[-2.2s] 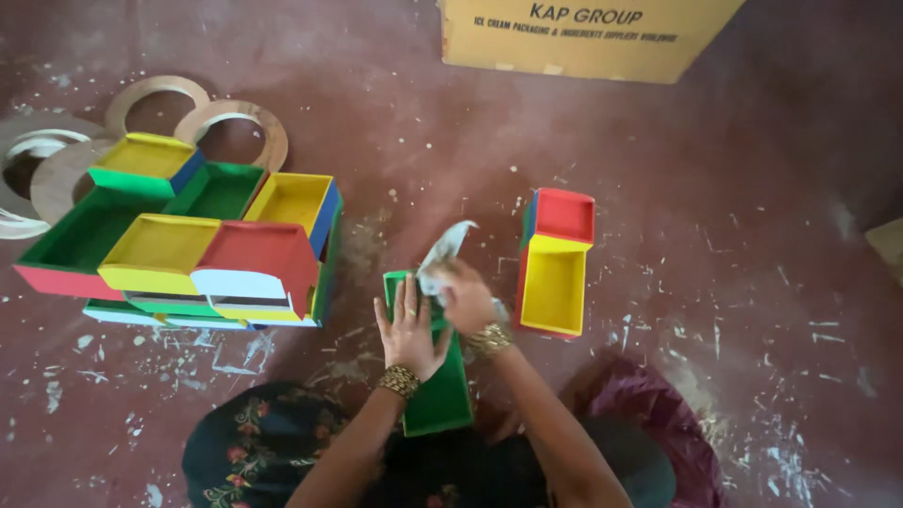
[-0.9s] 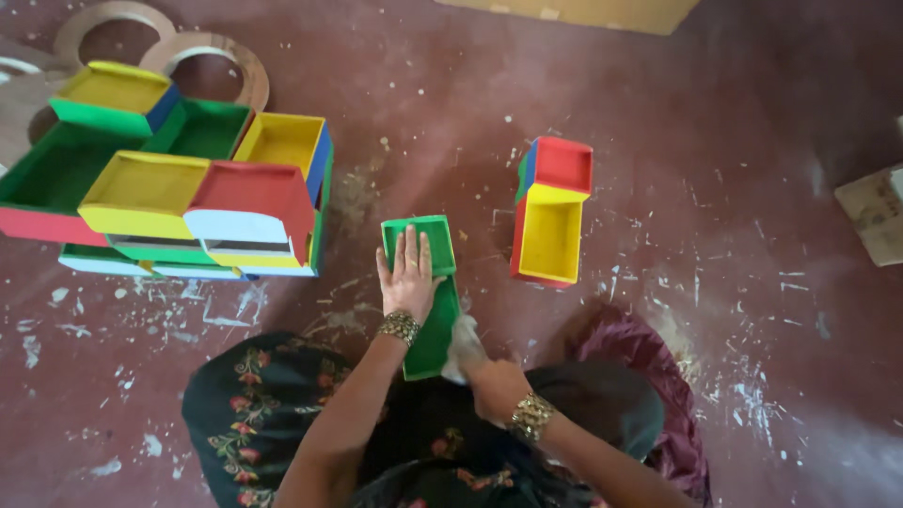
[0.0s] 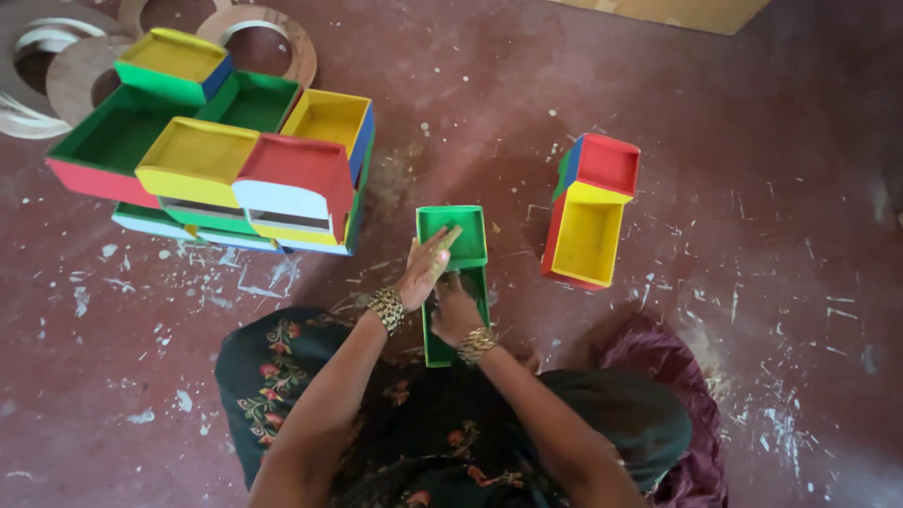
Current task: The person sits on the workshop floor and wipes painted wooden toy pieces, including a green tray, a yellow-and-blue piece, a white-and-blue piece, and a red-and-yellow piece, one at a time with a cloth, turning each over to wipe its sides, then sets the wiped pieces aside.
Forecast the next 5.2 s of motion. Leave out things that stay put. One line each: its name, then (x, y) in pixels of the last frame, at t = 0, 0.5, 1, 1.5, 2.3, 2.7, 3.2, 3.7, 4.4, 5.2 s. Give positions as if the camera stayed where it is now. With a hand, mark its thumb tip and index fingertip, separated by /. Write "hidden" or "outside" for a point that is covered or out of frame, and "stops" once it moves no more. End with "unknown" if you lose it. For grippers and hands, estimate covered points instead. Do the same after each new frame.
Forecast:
green and yellow wooden toy truck: (454, 282) (454, 280) (459, 280) (458, 278) (460, 281) (457, 281) (458, 281) (467, 282) stops
grey-white wiping cloth: (450, 284) (449, 301) (463, 343) (463, 274) (493, 261) (492, 274) (493, 317) (494, 227) (493, 302) (466, 312)
left hand: (446, 255)/(457, 229) (452, 251)/(460, 226) (466, 258)/(464, 226) (452, 242)/(465, 220) (460, 291)/(465, 234) (457, 321)/(405, 295) (445, 313)/(423, 291) (450, 317)/(429, 294) (446, 307)/(435, 290) (437, 310)/(430, 293)
right hand: (436, 311)/(433, 273) (454, 286)/(445, 266) (453, 396)/(448, 382) (451, 313)/(450, 285) (520, 266)/(509, 258) (477, 293)/(499, 262) (491, 339)/(507, 337) (498, 254)/(497, 221) (499, 330)/(488, 320) (443, 327)/(450, 313)

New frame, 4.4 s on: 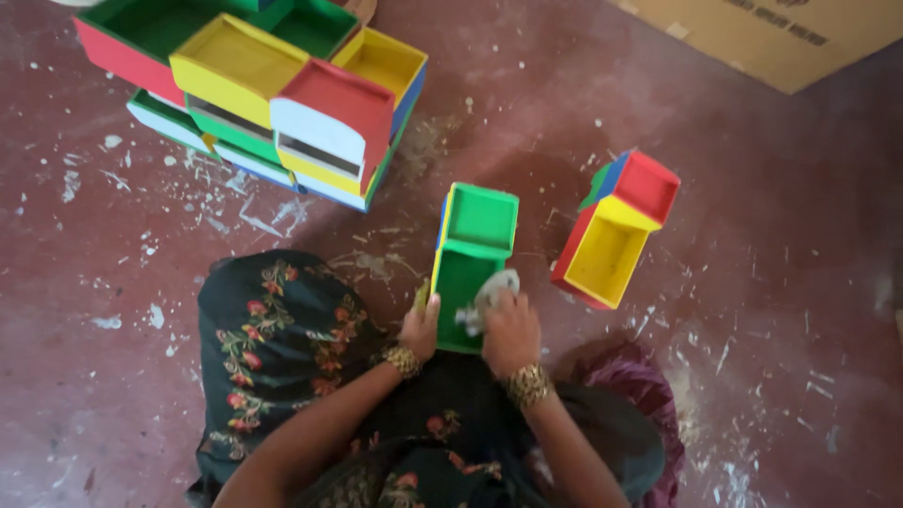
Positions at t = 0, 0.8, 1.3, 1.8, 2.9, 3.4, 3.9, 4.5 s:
green and yellow wooden toy truck: (473, 267) (469, 267) (465, 270) (466, 267) (433, 240) (441, 264) (446, 256) (445, 254)
grey-white wiping cloth: (488, 298) (456, 301) (506, 277) (506, 272) (496, 269) (463, 283) (485, 268) (457, 288)
left hand: (439, 291)/(432, 271) (430, 292)/(426, 273) (424, 287)/(427, 272) (479, 355)/(474, 306) (376, 221)/(366, 247) (435, 245)/(424, 248) (449, 226)/(442, 227) (449, 216)/(440, 219)
right hand: (487, 327)/(479, 313) (430, 309)/(440, 298) (540, 245)/(521, 236) (538, 245)/(520, 236) (528, 229)/(516, 234) (464, 259)/(466, 253) (513, 219)/(517, 223) (477, 241)/(483, 240)

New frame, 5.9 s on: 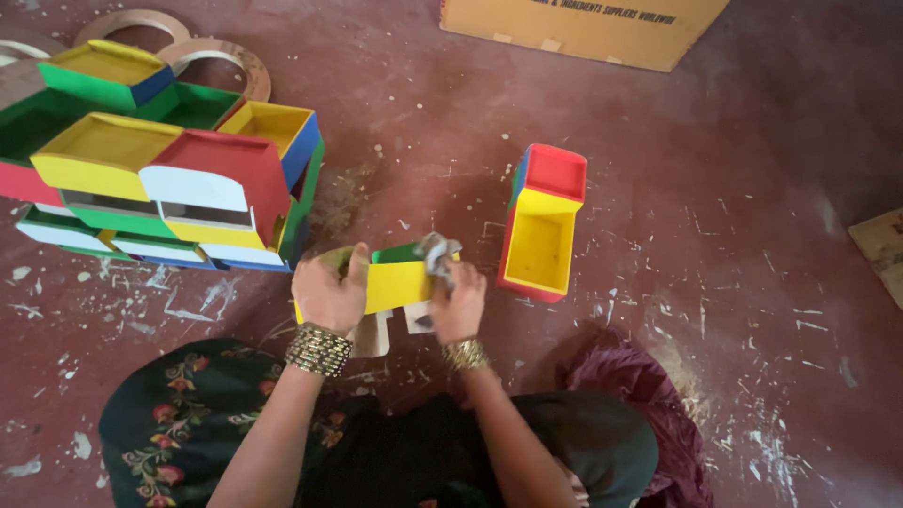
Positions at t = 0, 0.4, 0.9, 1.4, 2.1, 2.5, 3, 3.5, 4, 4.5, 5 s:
green and yellow wooden toy truck: (384, 286) (376, 285) (385, 282) (381, 278) (381, 270) (386, 265) (379, 262) (372, 270) (379, 277) (374, 306) (386, 318)
grey-white wiping cloth: (437, 258) (418, 254) (448, 271) (436, 301) (471, 270) (420, 298) (406, 371) (492, 303) (456, 286) (461, 300) (476, 322)
left hand: (363, 246)/(359, 261) (351, 244)/(348, 255) (366, 243)/(358, 260) (360, 235)/(357, 254) (355, 219)/(353, 241) (369, 210)/(360, 228) (350, 209)/(344, 225) (321, 223)/(317, 247) (340, 233)/(334, 250) (312, 290)/(315, 283) (306, 287)/(293, 263)
right hand: (441, 273)/(444, 256) (428, 275)/(418, 257) (449, 277)/(453, 266) (455, 282)/(467, 278) (472, 266)/(477, 260) (395, 327)/(403, 297) (400, 352)/(411, 349) (512, 275)/(515, 282) (459, 270)/(460, 280) (470, 263)/(454, 269) (465, 277)/(449, 283)

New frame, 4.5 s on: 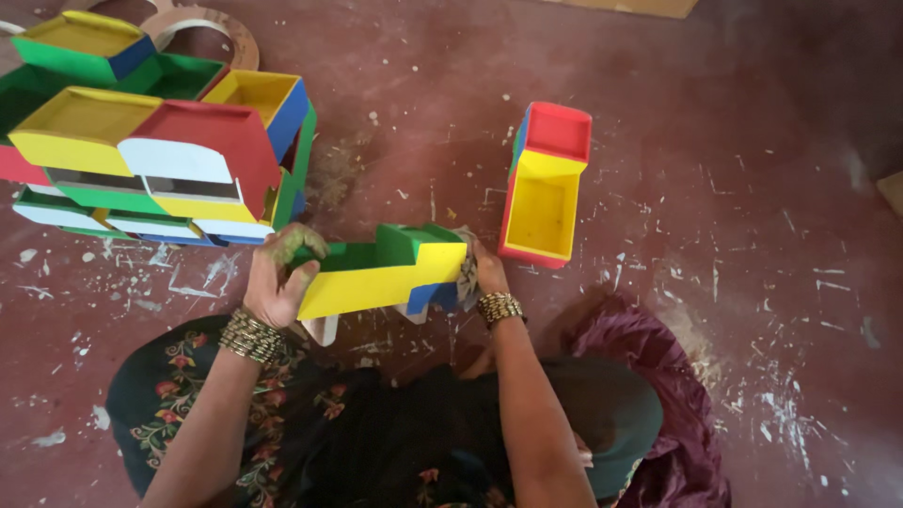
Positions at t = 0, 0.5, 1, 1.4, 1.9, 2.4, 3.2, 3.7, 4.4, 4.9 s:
green and yellow wooden toy truck: (378, 278) (391, 290) (386, 289) (395, 289) (404, 300) (403, 294) (400, 293) (402, 302) (408, 298) (412, 294)
grey-white wiping cloth: (467, 271) (482, 292) (482, 269) (475, 247) (468, 277) (464, 258) (467, 253) (408, 273) (388, 285) (460, 251)
left hand: (312, 263)/(314, 256) (307, 261)/(293, 237) (313, 268)/(311, 263) (351, 278)/(332, 261) (393, 322)/(367, 254) (396, 314)/(381, 245) (395, 311)/(360, 236) (402, 293)/(362, 224) (378, 292)/(350, 237) (356, 284)/(340, 253)
right hand: (475, 233)/(459, 239) (470, 247)/(455, 254) (474, 248)/(466, 242) (487, 239)/(488, 241) (390, 275)/(389, 269) (458, 251)/(467, 240) (465, 249)/(462, 239) (419, 274)/(411, 245) (397, 293)/(389, 282) (454, 266)/(463, 250)

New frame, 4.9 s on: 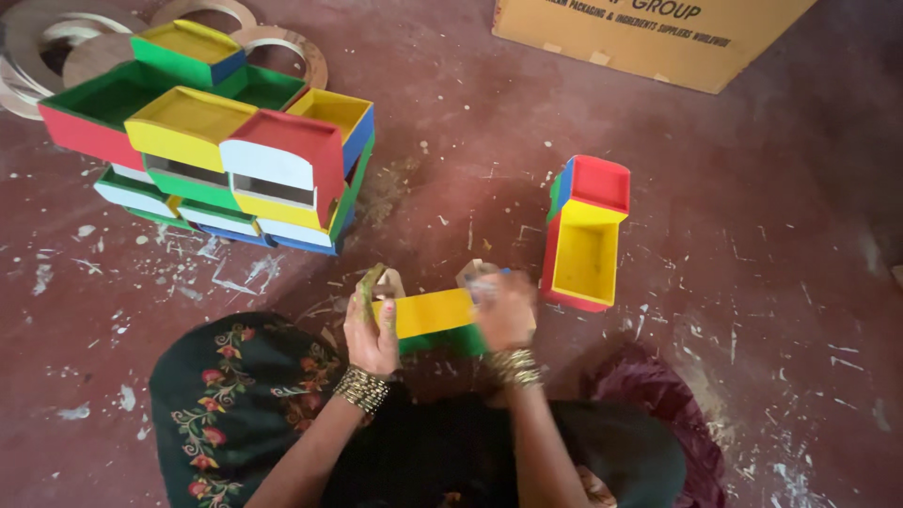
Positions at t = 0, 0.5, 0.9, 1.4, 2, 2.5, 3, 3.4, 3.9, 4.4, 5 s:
green and yellow wooden toy truck: (440, 317) (429, 319) (415, 320) (421, 312) (420, 311) (428, 313) (437, 308) (442, 312) (450, 306) (438, 311) (443, 319)
grey-white wiping cloth: (484, 282) (524, 295) (463, 283) (506, 261) (419, 287) (433, 295) (449, 269) (393, 275) (399, 288) (480, 269) (436, 293)
left hand: (389, 300)/(376, 268) (361, 293)/(363, 267) (330, 282)/(347, 267) (329, 276)/(336, 269) (333, 276)/(339, 270) (341, 277)/(347, 270) (349, 279)/(354, 272) (350, 281)/(356, 273) (356, 286)/(366, 286) stops
right hand: (477, 295)/(486, 282) (536, 284)/(544, 279) (467, 288)/(461, 267) (511, 272)/(516, 254) (433, 306)/(419, 287) (414, 316)/(402, 294) (454, 268)/(441, 251) (420, 274)/(410, 270) (410, 312)/(401, 296) (459, 279)/(453, 264) (384, 294)/(374, 277)

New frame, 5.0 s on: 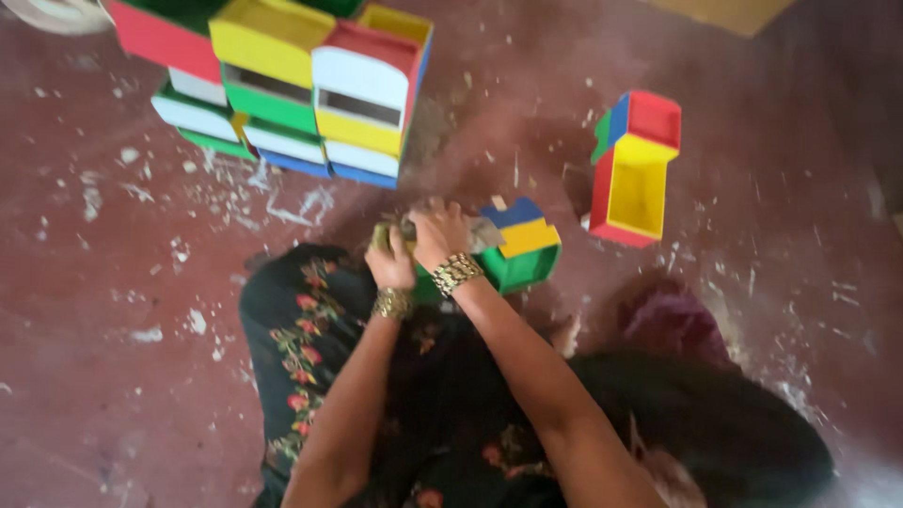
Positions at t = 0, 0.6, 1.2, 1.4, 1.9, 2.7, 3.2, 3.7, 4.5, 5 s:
green and yellow wooden toy truck: (480, 257) (477, 255) (460, 240) (480, 257) (495, 248) (490, 232) (489, 227) (487, 222) (494, 223) (474, 230)
grey-white wiping cloth: (471, 233) (460, 233) (551, 213) (437, 220) (453, 229) (467, 183) (442, 238) (425, 242) (476, 257) (463, 248)
left hand: (395, 223)/(398, 222) (390, 230)/(396, 229) (381, 196)/(387, 197) (402, 215)/(408, 211) (403, 203)/(415, 216) (405, 202)/(424, 215) (392, 199)/(423, 206) (397, 196)/(423, 206) (420, 201)/(421, 209) (399, 203)/(398, 206)
right hand: (420, 233)/(410, 216) (400, 223)/(394, 219) (565, 208)/(570, 194) (450, 252)/(450, 230) (459, 264)/(452, 247) (468, 216)/(470, 184) (459, 257)/(447, 244) (428, 259)/(425, 247) (470, 247)/(473, 244) (486, 227)/(472, 217)

